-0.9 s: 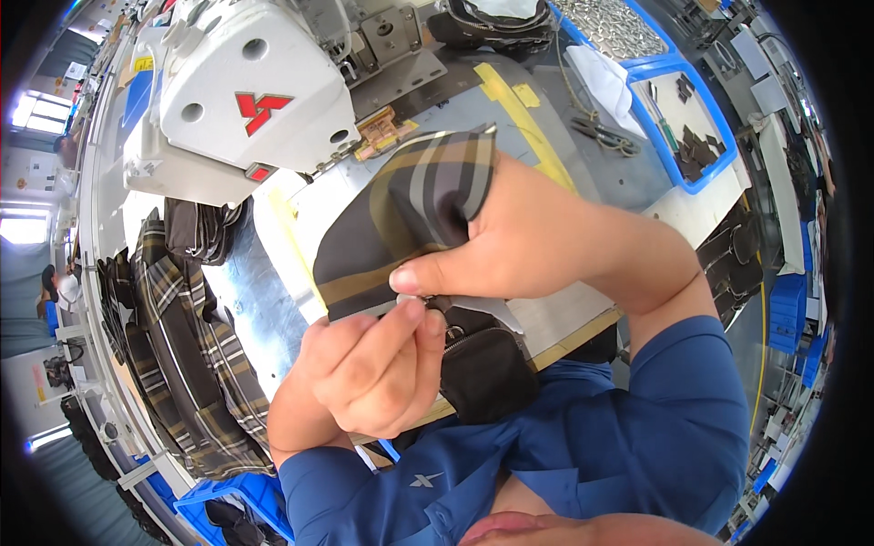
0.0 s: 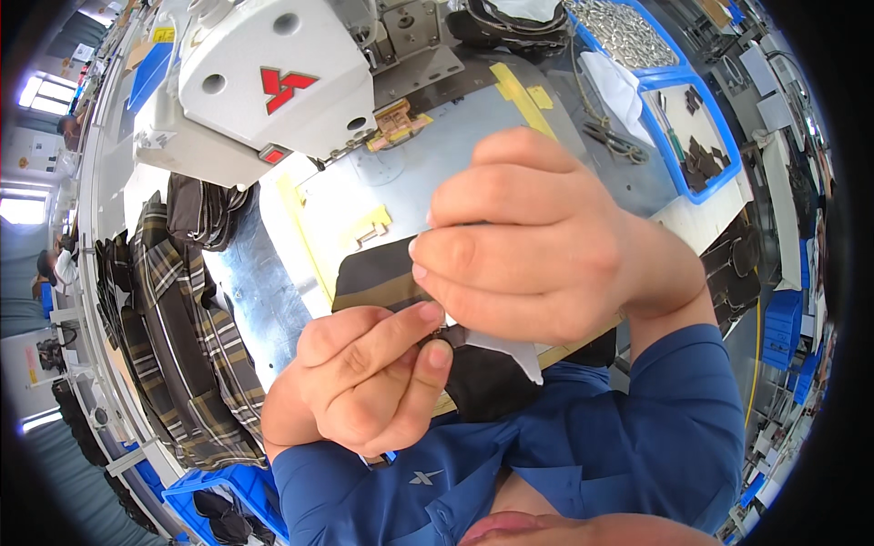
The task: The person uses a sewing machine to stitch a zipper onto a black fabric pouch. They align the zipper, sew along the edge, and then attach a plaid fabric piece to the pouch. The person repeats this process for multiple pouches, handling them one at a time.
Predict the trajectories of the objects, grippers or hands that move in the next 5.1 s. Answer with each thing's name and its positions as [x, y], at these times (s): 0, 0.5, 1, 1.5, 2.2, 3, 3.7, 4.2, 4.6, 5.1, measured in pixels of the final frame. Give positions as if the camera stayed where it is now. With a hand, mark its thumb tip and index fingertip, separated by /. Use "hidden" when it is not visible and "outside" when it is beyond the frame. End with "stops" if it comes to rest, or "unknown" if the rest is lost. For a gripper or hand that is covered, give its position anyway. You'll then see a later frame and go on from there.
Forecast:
black pouch with long plaid-backed zipper panel: [457, 328] [448, 325] [426, 323] [424, 316] [437, 320] [438, 309] [450, 303] [455, 286] [466, 282] [471, 266]
small metal zipper slider: [440, 329] [403, 311] hidden hidden hidden hidden hidden [416, 191] [434, 202] [439, 201]
left hand: [418, 336]/[436, 347] [405, 308]/[410, 334] [388, 357]/[370, 317] [385, 336]/[382, 314] [407, 325]/[398, 296] [422, 267]/[415, 249] [432, 251]/[418, 232] [406, 161]/[391, 146] [446, 237]/[406, 164] [461, 237]/[411, 159]
right hand: [464, 273]/[450, 270] [459, 305]/[431, 284] [462, 322]/[457, 312] [455, 327]/[456, 318] [452, 302]/[444, 289] [445, 264]/[442, 244] [446, 248]/[439, 224] [417, 153]/[434, 148] [429, 154]/[449, 142] [425, 149]/[455, 138]

